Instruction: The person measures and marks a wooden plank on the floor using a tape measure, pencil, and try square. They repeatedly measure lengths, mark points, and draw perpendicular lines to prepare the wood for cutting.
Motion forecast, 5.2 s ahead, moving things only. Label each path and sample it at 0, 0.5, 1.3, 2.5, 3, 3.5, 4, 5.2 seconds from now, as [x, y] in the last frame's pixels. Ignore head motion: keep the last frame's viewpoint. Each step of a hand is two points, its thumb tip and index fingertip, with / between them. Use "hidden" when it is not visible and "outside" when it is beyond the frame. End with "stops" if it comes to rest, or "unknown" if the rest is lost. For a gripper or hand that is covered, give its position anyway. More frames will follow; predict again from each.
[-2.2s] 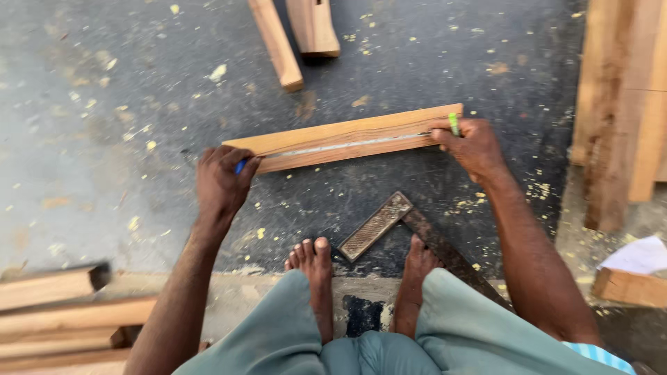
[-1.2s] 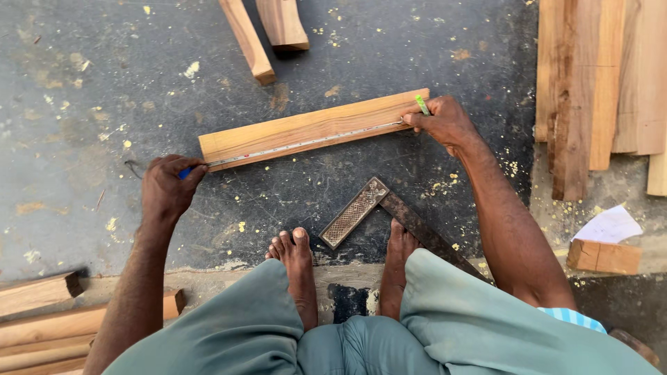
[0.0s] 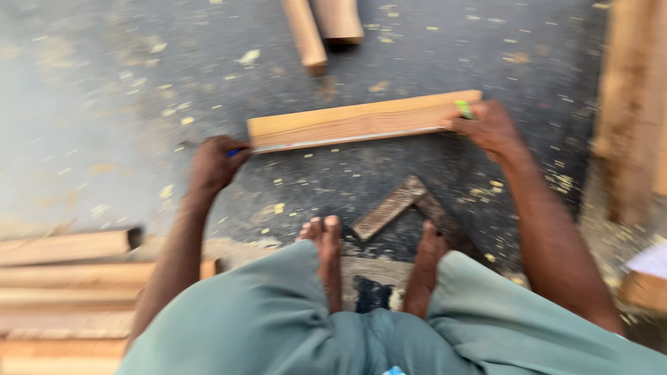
blue tape measure: [232, 153] [242, 144] [245, 145] [225, 158] [226, 157] [243, 142] [256, 142] [249, 130]
green pen: [465, 109] [478, 104] [481, 103] [446, 116] [459, 107] [480, 101] [495, 98] [484, 104]
left hand: [250, 152]/[248, 145] [258, 141]/[257, 137] [260, 142]/[257, 139] [236, 158]/[232, 154] [240, 157]/[236, 153] [256, 141]/[255, 137] [266, 141]/[264, 136] [261, 128]/[259, 125]
right hand: [445, 123]/[450, 120] [455, 119]/[463, 115] [457, 118]/[465, 116] [429, 132]/[432, 127] [439, 123]/[439, 122] [453, 119]/[461, 115] [464, 119]/[472, 114] [456, 111]/[462, 100]

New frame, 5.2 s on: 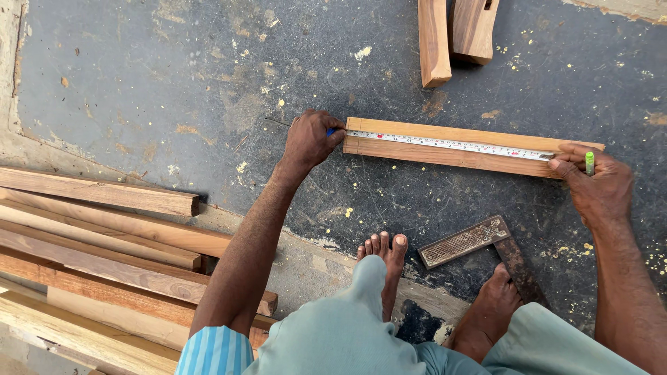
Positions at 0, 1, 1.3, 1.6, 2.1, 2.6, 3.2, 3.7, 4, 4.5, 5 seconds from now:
blue tape measure: [330, 131] [332, 130] [332, 129] [334, 129] [334, 130] [306, 139] [294, 139] stops
green pen: [590, 164] [581, 163] [582, 162] [582, 161] [614, 165] [583, 199] [548, 188] [550, 187] [550, 187] [549, 186] [594, 198]
left hand: [344, 132]/[341, 128] [349, 130]/[343, 127] [351, 130]/[344, 127] [351, 130]/[344, 128] [349, 131]/[342, 128] [326, 140]/[322, 134] [314, 142]/[308, 138] stops
right hand: [554, 163]/[563, 153] [553, 161]/[557, 160] [553, 161]/[558, 160] [552, 161]/[557, 159] [589, 156]/[587, 163] [567, 192]/[564, 181] [525, 176]/[523, 169] [524, 175]/[523, 168] [523, 176]/[523, 168] [522, 175]/[522, 168] [569, 181]/[557, 171]

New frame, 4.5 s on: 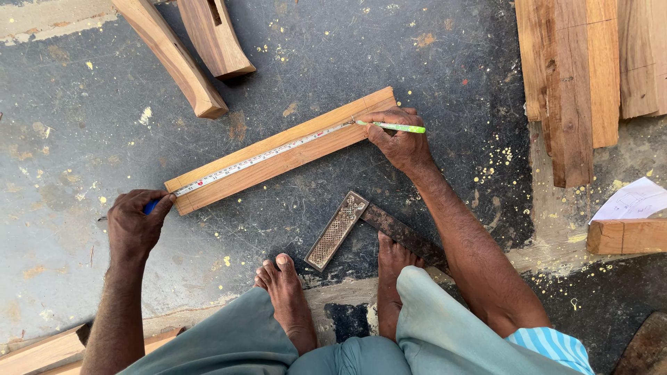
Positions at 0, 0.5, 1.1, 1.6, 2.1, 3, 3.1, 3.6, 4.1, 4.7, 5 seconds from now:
straight wooden plank: [283, 150] [283, 150] [283, 150] [283, 150] [283, 150] [283, 150] [283, 150] [283, 150] [288, 147] [259, 180] [140, 123]
blue tape measure: [151, 206] [151, 205] [177, 265] [188, 269] [125, 246] [218, 254] [217, 254] [218, 260] [226, 261] [206, 264] [206, 264]
green pen: [392, 126] [425, 121] [428, 212] [414, 186] [325, 205] [422, 201] [423, 199] [414, 209] [413, 103] [411, 154] [383, 225]
left hand: [173, 198]/[167, 197] [174, 198]/[169, 197] [203, 253]/[199, 249] [231, 250]/[225, 245] [176, 223]/[173, 221] [235, 251]/[231, 243] [234, 250]/[230, 244] [233, 249]/[228, 243] [246, 251]/[237, 243] [240, 197]/[261, 185] [165, 149]/[190, 129]
right hand: [364, 130]/[364, 122] [395, 118]/[389, 111] [408, 199]/[411, 189] [393, 184]/[397, 178] [305, 208]/[302, 192] [400, 197]/[407, 180] [400, 196]/[407, 179] [391, 207]/[397, 189] [401, 138]/[400, 87] [383, 198]/[389, 146] [364, 256]/[365, 221]

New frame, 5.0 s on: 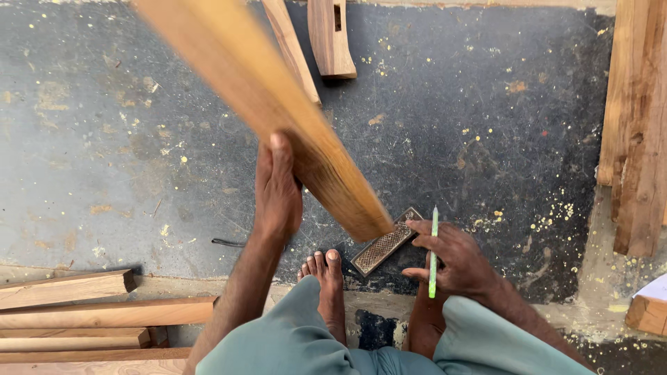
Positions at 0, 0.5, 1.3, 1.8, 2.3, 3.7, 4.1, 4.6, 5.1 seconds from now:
straight wooden plank: [273, 109] [349, 162] [341, 158] [344, 150] [344, 150] [342, 157] stops
blue tape measure: [275, 246] [275, 246] [275, 246] [270, 244] [323, 254] [211, 177] [241, 170] [254, 164] [252, 163]
green pen: [434, 252] [508, 207] [474, 173] [485, 209] [373, 225] [465, 141] [367, 164] [377, 150] [368, 158]
left hand: [276, 135]/[293, 123] [349, 177]/[362, 155] [358, 154]/[351, 138] [287, 249]/[259, 221] [339, 255]/[335, 216] [226, 175]/[221, 175] [244, 171]/[238, 166] [251, 166]/[244, 162] [251, 166]/[244, 162]
right hand: [407, 277]/[418, 244] [478, 200]/[494, 182] [457, 172]/[466, 149] [469, 198]/[462, 200] [359, 242]/[354, 234] [448, 165]/[465, 138] [376, 174]/[377, 149] [382, 159]/[391, 134] [378, 164]/[385, 147]

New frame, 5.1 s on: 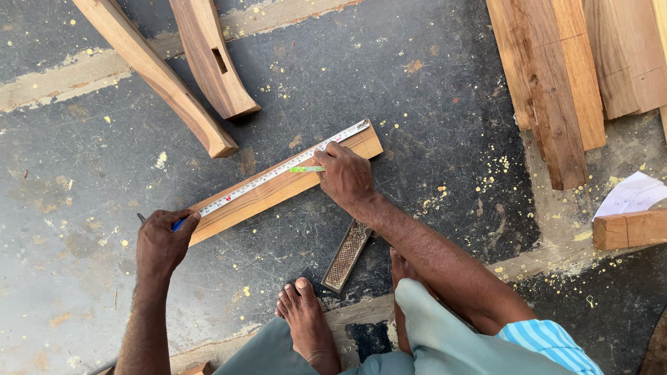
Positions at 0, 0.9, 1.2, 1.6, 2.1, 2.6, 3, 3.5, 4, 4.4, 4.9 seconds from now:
blue tape measure: [178, 223] [150, 213] [153, 213] [159, 211] [148, 228] stops
green pen: [307, 169] [345, 138] [347, 137] [351, 136] [327, 162] [385, 122] [389, 91] [401, 81] [404, 132] [393, 138] [393, 136]
left hand: [198, 215]/[191, 213] [172, 200]/[164, 196] [175, 200]/[167, 196] [177, 198]/[172, 196] [174, 217]/[172, 210] [171, 221]/[167, 216] stops
right hand: [319, 171]/[319, 153] [344, 143]/[341, 127] [345, 143]/[343, 127] [348, 141]/[347, 125] [334, 164]/[333, 144] [376, 127]/[378, 115] [374, 109]/[371, 97] [384, 101]/[382, 98] [377, 129]/[376, 123] [370, 132]/[370, 121] [371, 131]/[370, 121]

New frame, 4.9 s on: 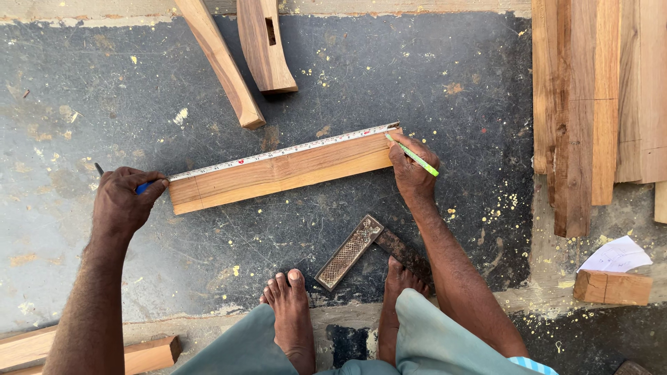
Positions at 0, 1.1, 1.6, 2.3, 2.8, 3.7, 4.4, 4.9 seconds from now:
blue tape measure: [142, 187] [132, 170] [159, 172] [171, 176] [170, 175] [184, 170] [169, 173] [222, 214]
green pen: [413, 154] [414, 132] [237, 160] [232, 167] [233, 165] [251, 164] [271, 149] [321, 201]
left hand: [167, 183]/[163, 178] [164, 162]/[158, 158] [185, 166]/[179, 158] [197, 169]/[193, 163] [200, 168]/[197, 164] [205, 167]/[202, 161] [182, 164]/[183, 160] [237, 212]/[232, 204]
right hand: [392, 145]/[394, 135] [386, 122]/[387, 115] [213, 159]/[210, 152] [203, 163]/[200, 158] [203, 162]/[200, 154] [219, 166]/[218, 158] [239, 151]/[241, 150] [327, 201]/[312, 189]

